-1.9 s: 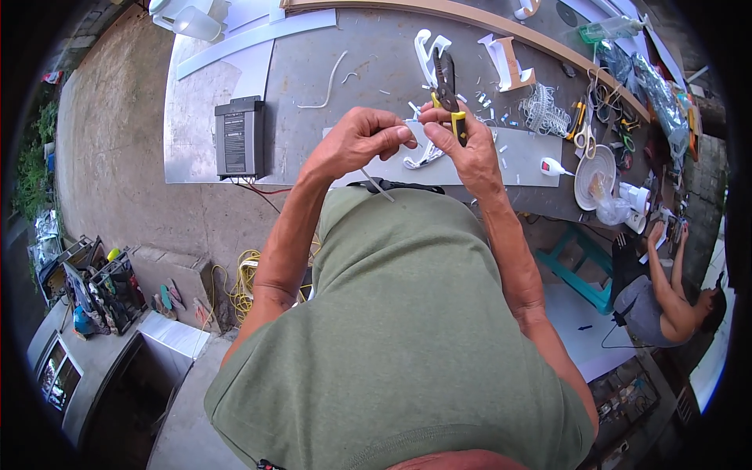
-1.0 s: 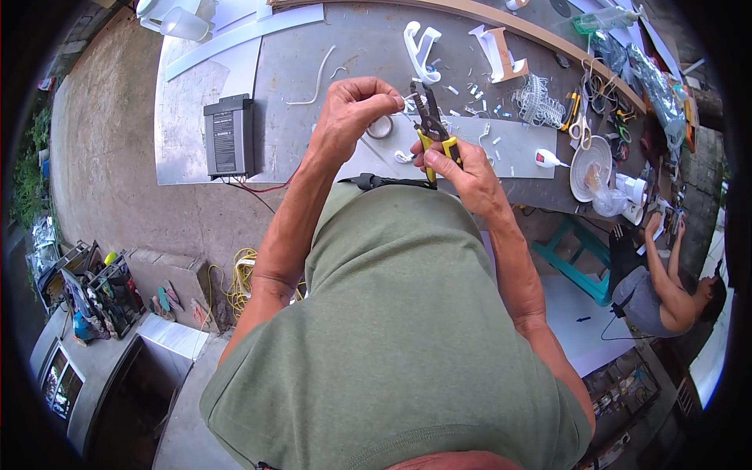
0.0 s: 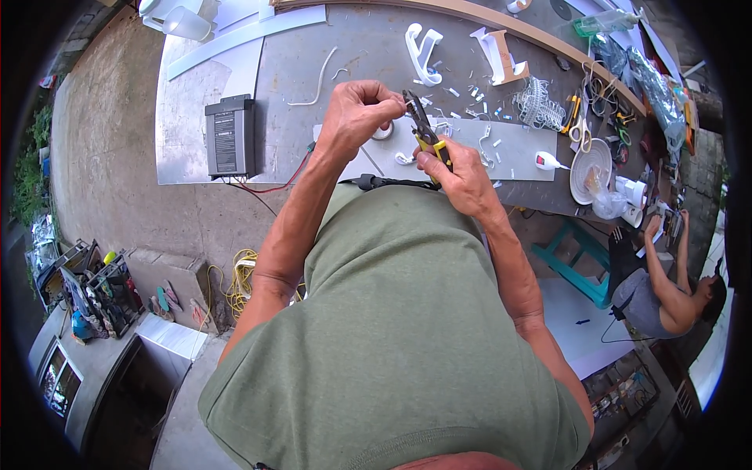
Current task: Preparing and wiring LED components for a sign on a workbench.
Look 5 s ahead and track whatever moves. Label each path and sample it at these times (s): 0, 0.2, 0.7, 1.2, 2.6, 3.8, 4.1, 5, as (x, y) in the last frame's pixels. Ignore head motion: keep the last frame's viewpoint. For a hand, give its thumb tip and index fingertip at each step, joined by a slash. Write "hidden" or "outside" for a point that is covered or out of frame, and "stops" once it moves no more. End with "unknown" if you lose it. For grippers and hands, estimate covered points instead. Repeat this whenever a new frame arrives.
yellow-handled wire stripper: (427, 134) (426, 136) (426, 137) (426, 139) (424, 100) (436, 76) (461, 73) (454, 83)
short gray two-strand wire: (368, 159) (369, 159) (369, 159) (368, 160) (363, 129) (417, 101) (383, 152) (399, 153)
left hand: (402, 106)/(398, 110) (400, 107)/(397, 111) (398, 108)/(397, 111) (396, 109)/(397, 111) (342, 55)/(363, 61) (418, 114)/(420, 94) (423, 108)/(420, 103) (435, 114)/(426, 103)
right hand: (421, 155)/(430, 162) (419, 155)/(431, 161) (416, 154)/(434, 159) (414, 153)/(431, 156) (421, 118)/(404, 120) (431, 104)/(438, 94) (439, 100)/(438, 96) (439, 107)/(442, 101)

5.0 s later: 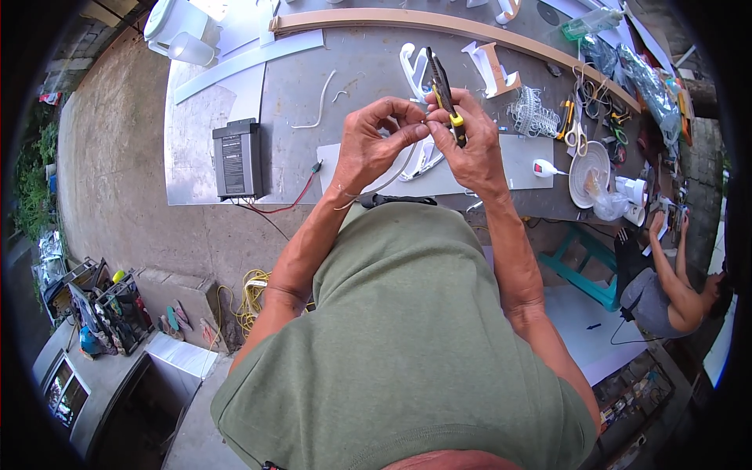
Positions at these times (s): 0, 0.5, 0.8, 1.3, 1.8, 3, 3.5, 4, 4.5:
yellow-handled wire stripper: (445, 100) (440, 103) (448, 102) (453, 105) (488, 105) (465, 116) (484, 105) stops
short gray two-strand wire: (397, 170) (400, 172) (401, 173) (408, 172) (410, 139) (423, 135) (426, 129) (433, 132) (438, 130)
left hand: (429, 131)/(421, 121) (420, 135)/(416, 126) (428, 138)/(424, 130) (429, 137)/(425, 129) (391, 109)/(388, 109) (408, 119)/(404, 122) (411, 109)/(420, 106) (422, 123)/(424, 131) (435, 136)/(440, 134)
right hand: (433, 124)/(435, 119) (429, 129)/(433, 120) (431, 134)/(432, 129) (439, 133)/(443, 130) (460, 127)/(463, 122) (448, 145)/(449, 144) (460, 133)/(460, 131) (452, 134)/(454, 132) (457, 129)/(457, 129)

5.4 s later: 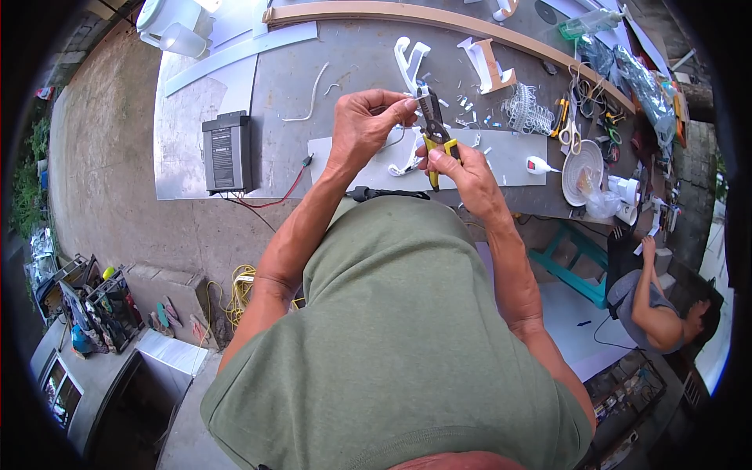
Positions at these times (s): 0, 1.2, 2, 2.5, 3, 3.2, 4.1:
yellow-handled wire stripper: (436, 134) (433, 138) (432, 138) (441, 142) (439, 145) (466, 133) (465, 120)
short gray two-strand wire: (399, 132) (406, 116) (406, 114) (413, 117) (421, 119) (431, 127) (424, 127)
left hand: (412, 104)/(411, 103) (414, 111)/(412, 108) (412, 112)/(410, 108) (418, 116)/(418, 121) (421, 115)/(424, 119) (419, 123)/(425, 127) (409, 118)/(413, 129)
right hand: (436, 152)/(424, 153) (425, 154)/(435, 161) (424, 153)/(439, 157) (434, 162)/(441, 161) (438, 162)/(426, 173) (466, 145)/(448, 155) (441, 139)/(440, 133)

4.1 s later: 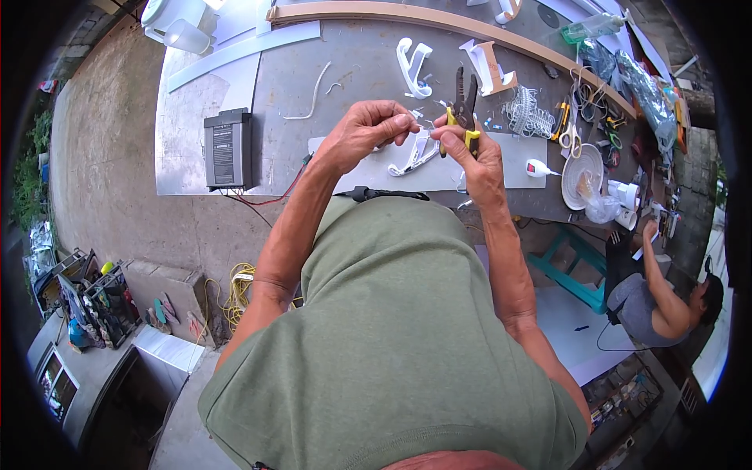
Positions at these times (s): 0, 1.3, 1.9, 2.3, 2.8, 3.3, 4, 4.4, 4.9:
yellow-handled wire stripper: (464, 120) (433, 145) (428, 145) (428, 146) (428, 145) (429, 141) (492, 130) (496, 153) (496, 157)
short gray two-strand wire: (423, 127) (406, 113) (404, 117) (406, 117) (404, 116) (406, 117) (388, 114) (404, 122) (410, 132)
left hand: (408, 118)/(413, 128) (405, 112)/(403, 113) (407, 115)/(403, 118) (409, 116)/(404, 120) (407, 115)/(403, 120) (409, 117)/(407, 122) (380, 106)/(390, 114) (395, 117)/(402, 118) (408, 125)/(411, 130)
right hand: (440, 139)/(440, 133) (428, 161)/(427, 166) (422, 161)/(426, 169) (420, 162)/(428, 169) (419, 160)/(434, 166) (423, 157)/(436, 157) (479, 138)/(488, 146) (482, 158)/(498, 165) (483, 153)/(491, 145)

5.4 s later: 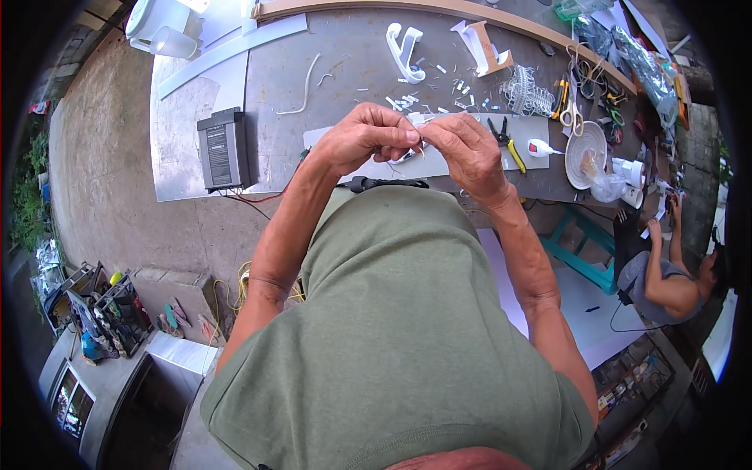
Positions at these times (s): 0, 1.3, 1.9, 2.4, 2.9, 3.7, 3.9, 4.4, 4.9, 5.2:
short gray two-strand wire: (419, 141) (425, 127) (414, 109) (373, 118) (391, 118) (420, 151) (441, 153) (451, 183) (435, 181) (435, 167)
left hand: (415, 136)/(417, 143) (418, 126)/(416, 129) (404, 107)/(406, 105) (345, 67)/(351, 63) (361, 105)/(357, 76) (407, 149)/(407, 147) (431, 158)/(429, 151) (445, 187)/(446, 179) (427, 162)/(423, 165) (430, 165)/(427, 167)
right hand: (433, 140)/(423, 127) (432, 136)/(437, 125) (442, 118)/(434, 124) (385, 140)/(376, 121) (403, 138)/(400, 148) (441, 152)/(439, 134) (453, 155)/(457, 148) (457, 185)/(462, 182) (453, 173)/(456, 149) (441, 172)/(443, 162)

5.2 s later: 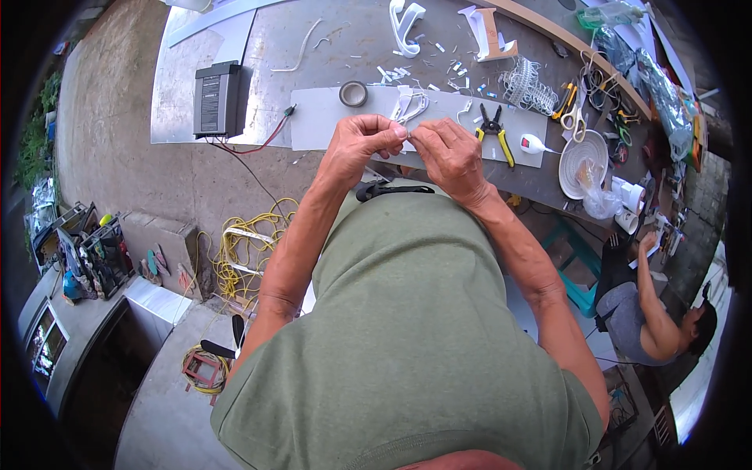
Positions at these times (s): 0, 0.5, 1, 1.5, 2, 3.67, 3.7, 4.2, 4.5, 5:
short gray two-strand wire: (408, 136) (391, 148) (287, 130) (307, 109) (321, 120) (368, 126) (369, 125) (360, 121) (358, 119) (365, 108)
white sign letter with LED strips: (409, 106) (409, 106) (409, 106) (409, 106) (409, 106) (396, 120) (396, 120) (392, 116) (395, 115) (403, 113)
left hand: (403, 133)/(401, 136) (385, 144)/(385, 139) (296, 84)/(299, 82) (329, 69)/(331, 70) (358, 81)/(362, 84) (402, 94)/(403, 95) (402, 94)/(402, 94) (387, 91)/(387, 90) (388, 83)/(388, 85) (407, 73)/(403, 77)
right hand: (413, 143)/(416, 132) (400, 147)/(402, 153) (456, 127)/(456, 123) (445, 87)/(437, 83) (446, 90)/(437, 86) (416, 99)/(410, 100) (418, 99)/(411, 100) (404, 95)/(406, 87) (403, 95)/(406, 89) (432, 97)/(435, 101)

